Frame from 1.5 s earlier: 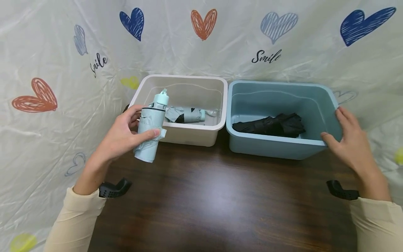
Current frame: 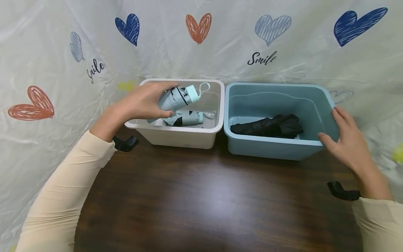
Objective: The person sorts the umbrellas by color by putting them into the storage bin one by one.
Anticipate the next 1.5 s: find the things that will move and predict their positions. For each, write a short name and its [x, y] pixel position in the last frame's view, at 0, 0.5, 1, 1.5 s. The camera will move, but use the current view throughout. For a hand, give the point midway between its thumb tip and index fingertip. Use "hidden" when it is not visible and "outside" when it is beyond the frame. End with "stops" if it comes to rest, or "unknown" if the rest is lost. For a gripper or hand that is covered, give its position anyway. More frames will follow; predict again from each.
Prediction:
light blue folded umbrella: [171, 102] [178, 123] stops
left hand: [182, 98] [170, 100] [159, 108] [161, 123]

